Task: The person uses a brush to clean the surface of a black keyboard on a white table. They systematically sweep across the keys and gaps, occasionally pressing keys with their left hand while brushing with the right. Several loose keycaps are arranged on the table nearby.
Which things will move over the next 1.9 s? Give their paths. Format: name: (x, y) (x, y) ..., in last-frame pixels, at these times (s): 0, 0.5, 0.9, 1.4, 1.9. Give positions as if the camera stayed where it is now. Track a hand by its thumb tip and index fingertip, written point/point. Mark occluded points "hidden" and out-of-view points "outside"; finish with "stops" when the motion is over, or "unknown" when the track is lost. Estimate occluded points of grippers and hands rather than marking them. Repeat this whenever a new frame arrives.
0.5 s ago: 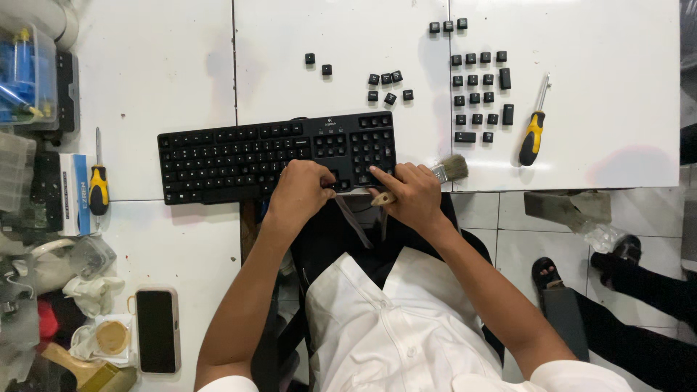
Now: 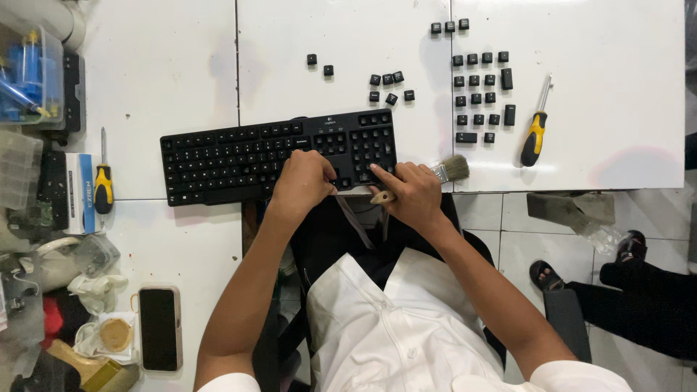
black keycap: (328, 71) (328, 71) (328, 71) (336, 86) (346, 184)
left hand: (326, 188)/(333, 177) (333, 189)/(337, 177) (323, 85)/(326, 63) (332, 94)/(335, 81) (339, 191)/(341, 181)

